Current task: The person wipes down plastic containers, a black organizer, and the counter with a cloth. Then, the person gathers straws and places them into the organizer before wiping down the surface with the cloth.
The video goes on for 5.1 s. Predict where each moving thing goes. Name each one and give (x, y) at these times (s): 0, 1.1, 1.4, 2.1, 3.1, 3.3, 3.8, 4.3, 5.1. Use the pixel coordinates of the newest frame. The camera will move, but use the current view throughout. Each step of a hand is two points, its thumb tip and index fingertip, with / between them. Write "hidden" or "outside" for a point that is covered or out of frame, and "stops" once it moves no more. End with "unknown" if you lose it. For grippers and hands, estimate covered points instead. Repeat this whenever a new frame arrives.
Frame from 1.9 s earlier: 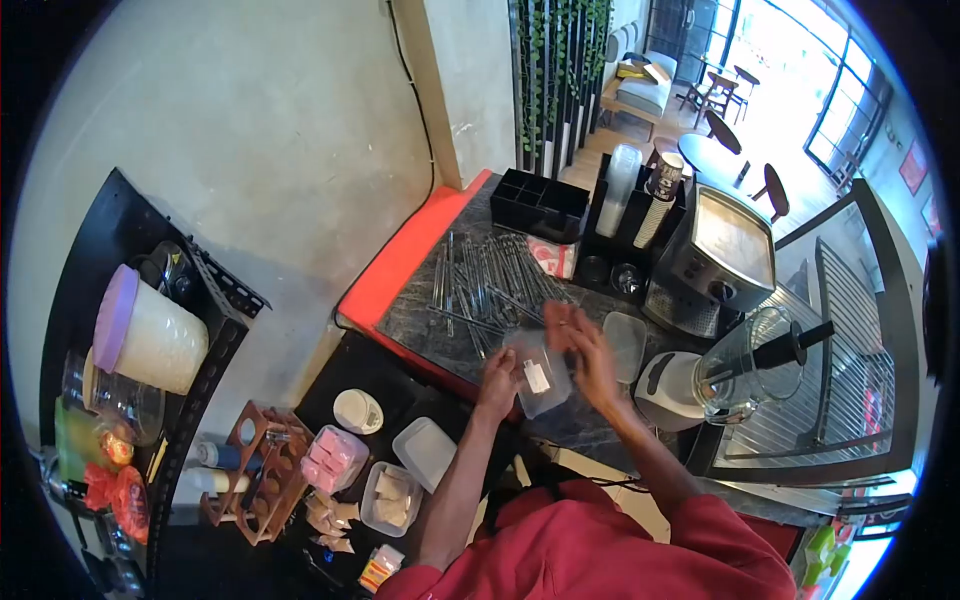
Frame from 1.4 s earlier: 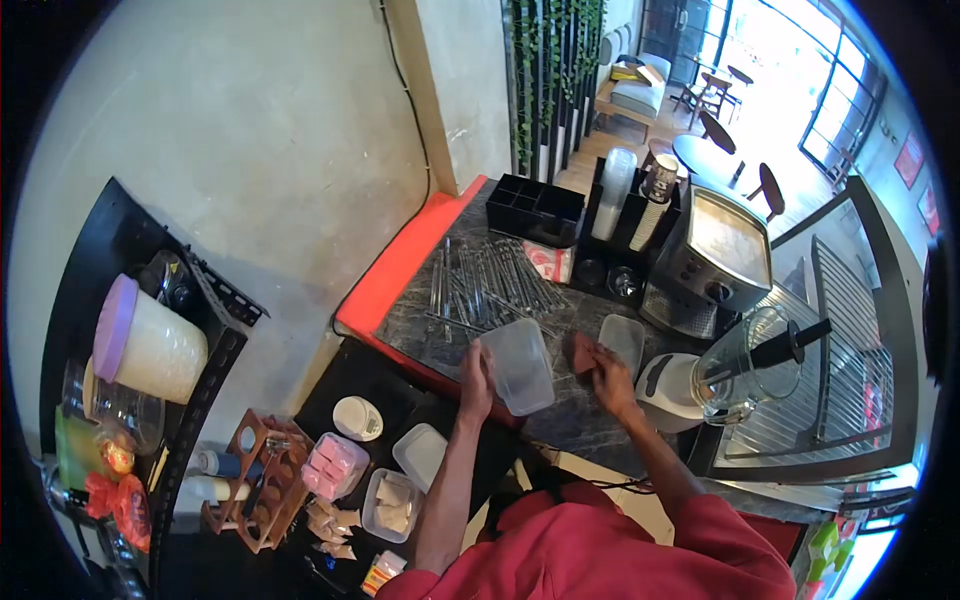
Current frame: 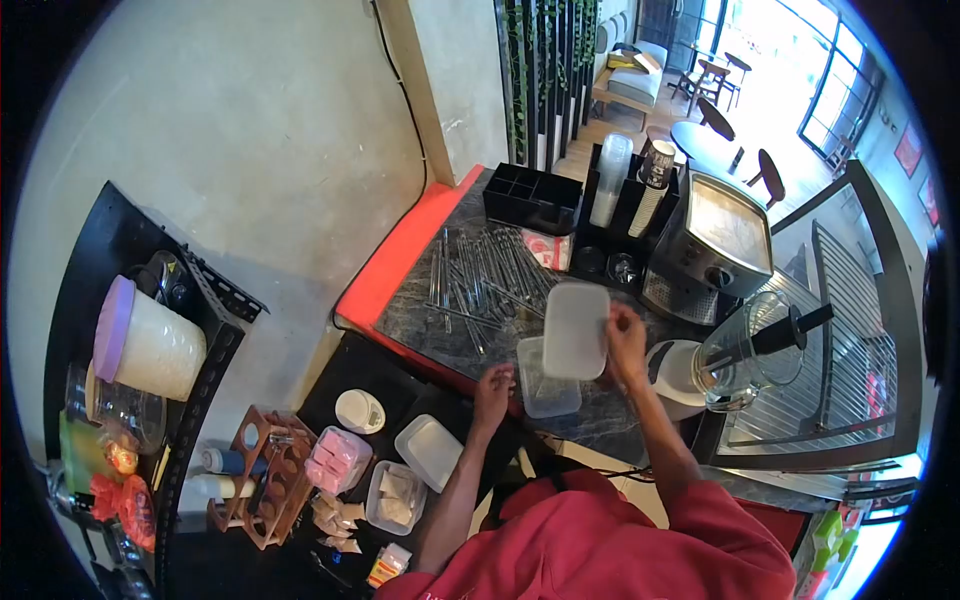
translucent plastic lid: (576, 331) (542, 373) (543, 370) (542, 375) (536, 370) (535, 368) (533, 368) (533, 367) (542, 373)
left hand: (509, 373)/(511, 366) (516, 385)/(508, 372) (521, 382)/(513, 370) (522, 379)/(515, 372) (547, 397)/(519, 349) (545, 397)/(517, 348) (509, 341)/(507, 335) (510, 341)/(508, 338) (515, 347)/(511, 342)
right hand: (611, 316)/(609, 309) (571, 355)/(568, 346) (572, 348)/(573, 343) (567, 362)/(569, 343) (545, 372)/(543, 342) unknown

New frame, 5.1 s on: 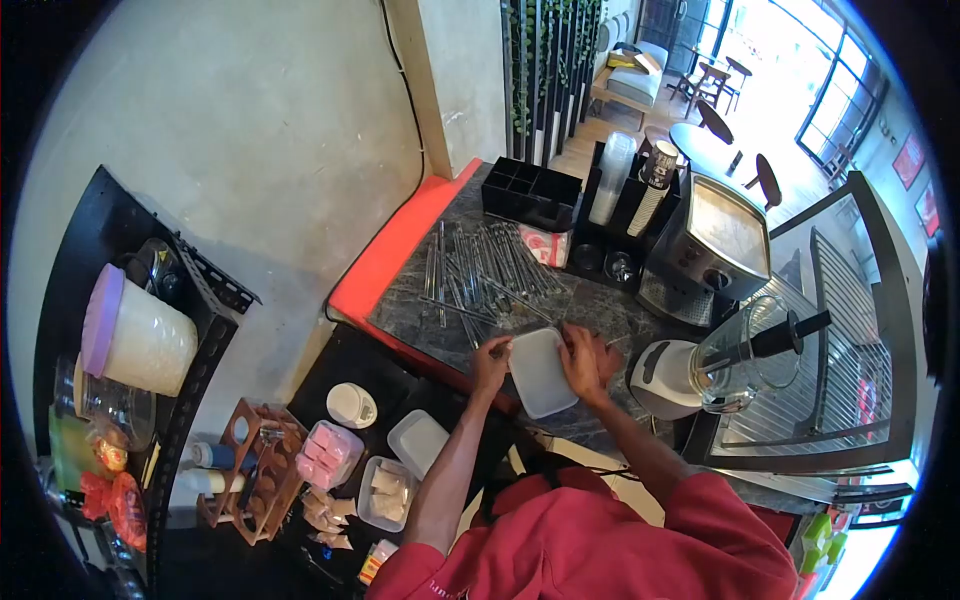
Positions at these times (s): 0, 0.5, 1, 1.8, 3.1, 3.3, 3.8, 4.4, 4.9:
left hand: (513, 345)/(510, 339) (513, 342)/(509, 340) (512, 335)/(510, 334) (511, 336)/(511, 333) (514, 344)/(513, 333) (513, 351)/(514, 336) (527, 367)/(517, 340) (537, 409)/(509, 366) (526, 404)/(521, 402)
right hand: (563, 345)/(563, 326) (557, 334)/(551, 328) (553, 328)/(547, 322) (555, 334)/(550, 327) (520, 366)/(525, 333) (518, 367)/(524, 333) (520, 369)/(522, 334) (510, 364)/(507, 331) (510, 364)/(507, 332)

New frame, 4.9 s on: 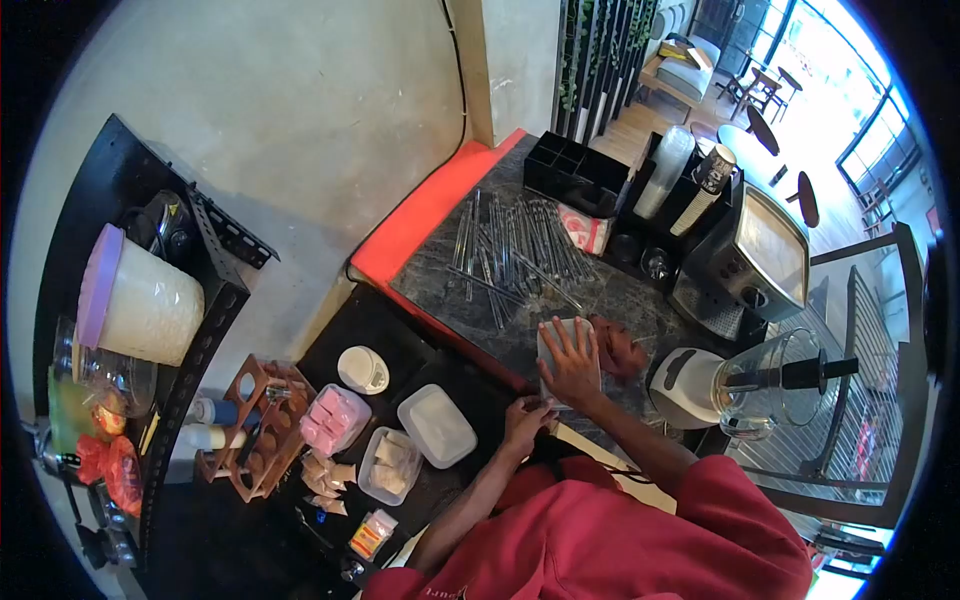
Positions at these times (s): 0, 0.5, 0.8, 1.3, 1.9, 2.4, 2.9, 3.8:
translucent plastic lid: (569, 361) (569, 362) (569, 362) (569, 362) (562, 354) (613, 311) (607, 307) (596, 312)
container of beige packets: (390, 465) (390, 465) (390, 465) (390, 465) (390, 465) (390, 465) (390, 465) (367, 449)
left hand: (551, 401)/(545, 397) (547, 400)/(544, 394) (540, 402)/(543, 397) (541, 400)/(545, 398) (536, 387)/(532, 381) (530, 385)/(525, 379) (479, 413)/(485, 410) (347, 484)/(342, 482)

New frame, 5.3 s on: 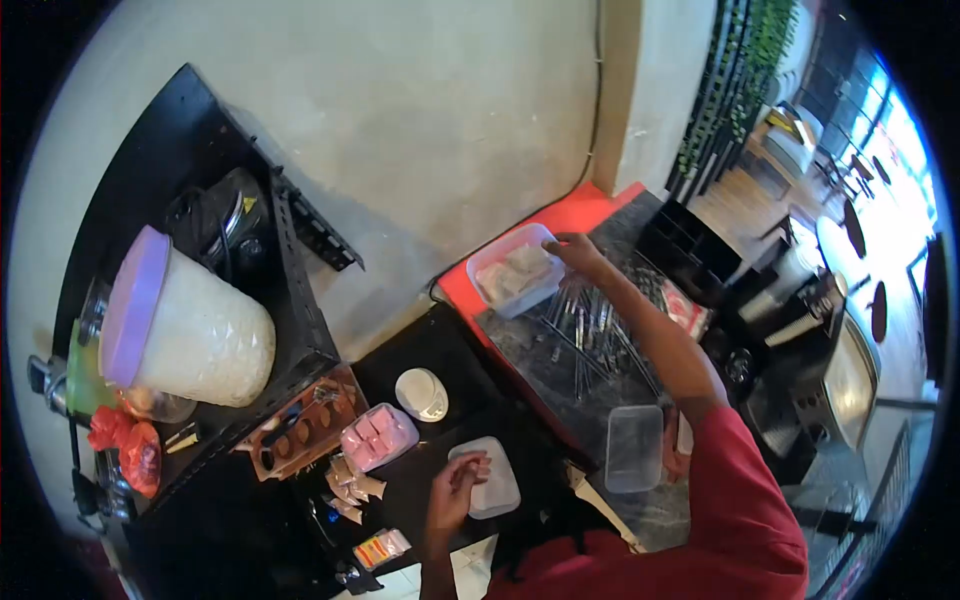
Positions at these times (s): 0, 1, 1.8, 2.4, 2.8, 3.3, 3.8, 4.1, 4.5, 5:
translucent plastic lid: (686, 432) (686, 432) (686, 432) (686, 432) (686, 432) (700, 432) (591, 464) (467, 498) stops
container of beige packets: (516, 271) (470, 260) stops
container of pink packets: (378, 438) (378, 438) (437, 390) (562, 229) (527, 217) (534, 222) stops
left hand: (473, 466)/(482, 455) (337, 465)/(330, 462) (363, 462)/(382, 453) (423, 520)/(428, 519) (440, 506)/(443, 504) (465, 511)/(460, 502) (449, 506)/(451, 496) (453, 510)/(444, 494) (448, 509)/(437, 493) (447, 504)/(437, 488)
right hand: (544, 245)/(546, 247) (401, 432)/(400, 414) (482, 382)/(473, 375) (593, 220)/(589, 218) (550, 219)/(557, 211) (711, 425)/(729, 420) (624, 477)/(627, 470) (502, 499)/(506, 493) (498, 496)/(502, 483) (499, 489)/(500, 467)

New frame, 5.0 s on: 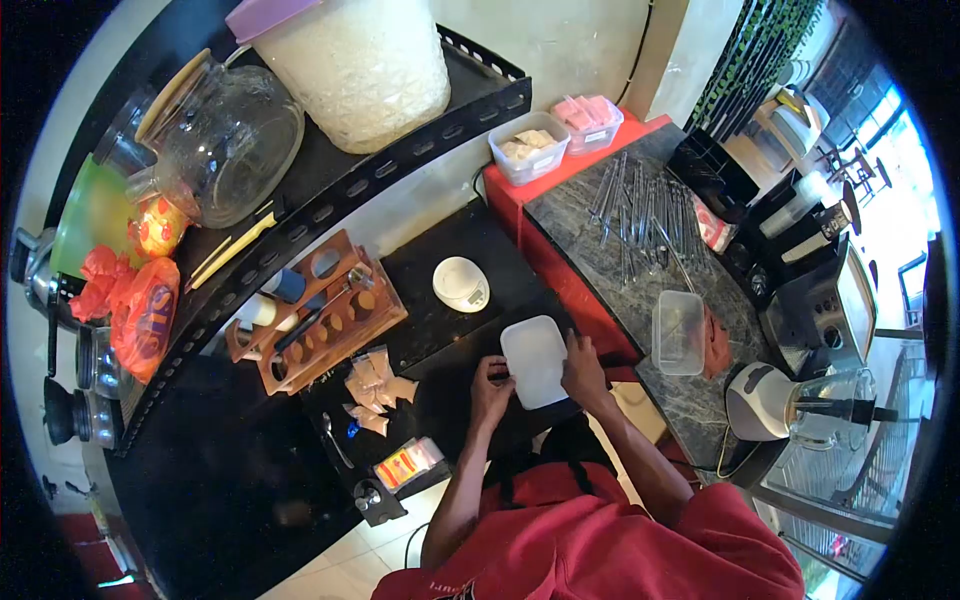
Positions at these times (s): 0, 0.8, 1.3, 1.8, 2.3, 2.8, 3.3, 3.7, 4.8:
translucent plastic lid: (535, 361) (537, 361) (535, 360) (538, 366) (539, 371) (545, 359) (661, 153) (645, 111) (619, 121)
container of white powder: (535, 364) (535, 364) (535, 364) (535, 364) (535, 364) (546, 361) (662, 157) (644, 116) (617, 130)
left hand: (513, 376)/(504, 359) (504, 354)/(496, 347) (504, 352)/(500, 345) (510, 350)/(507, 350) (512, 337)/(509, 344) (542, 344)/(530, 328) (557, 369)/(527, 343) (558, 363)/(521, 334) (562, 373)/(526, 340)
right hand: (565, 359)/(566, 336) (512, 363)/(516, 326) (508, 358)/(507, 325) (520, 351)/(523, 319) (552, 333)/(562, 312) (574, 364)/(584, 347) (690, 145)/(689, 156) (659, 100)/(667, 117) (707, 316)/(711, 301)

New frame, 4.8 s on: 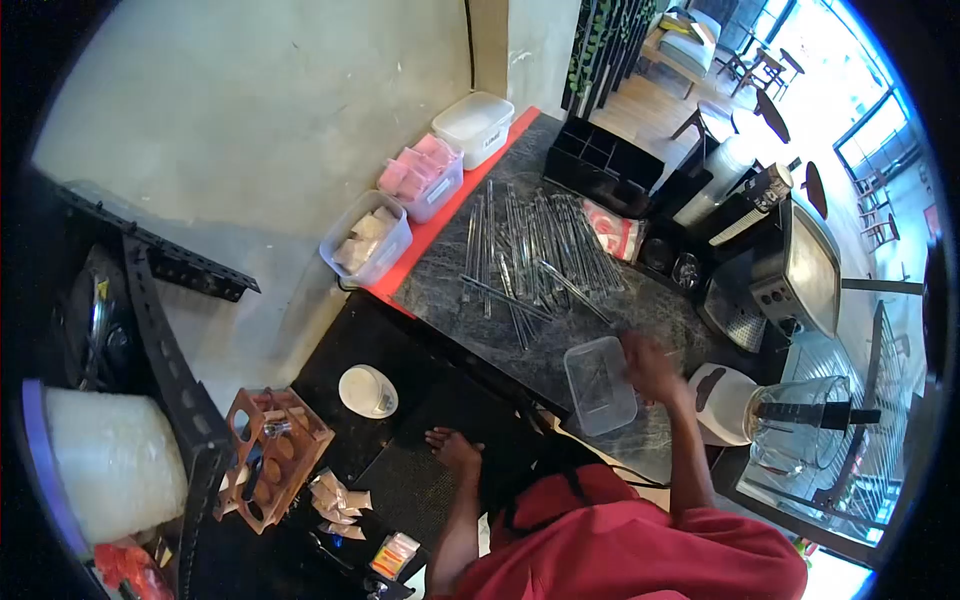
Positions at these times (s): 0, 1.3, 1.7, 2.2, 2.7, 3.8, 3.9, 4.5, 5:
empty clear plastic container: (600, 385) (505, 148) (497, 155) (522, 128) (580, 175) (580, 175) (580, 175) (580, 175) (584, 166)
black compartment organizer: (603, 165) (603, 165) (603, 165) (603, 165) (611, 160) (615, 117) (617, 120) (581, 373) (578, 368)
left hand: (482, 447)/(432, 427) (476, 438)/(427, 421) (475, 437)/(426, 421) (479, 441)/(430, 423) (480, 442)/(432, 426) (484, 448)/(435, 430) (485, 449)/(435, 430) (528, 420)/(503, 390) (532, 384)/(509, 370)
right hand: (624, 361)/(626, 339) (530, 145)/(532, 150) (497, 172)/(508, 162) (518, 163)/(519, 164) (564, 151)/(569, 131) (611, 135)/(618, 113) (613, 153)/(619, 132) (576, 422)/(559, 408) (593, 172)/(606, 163)

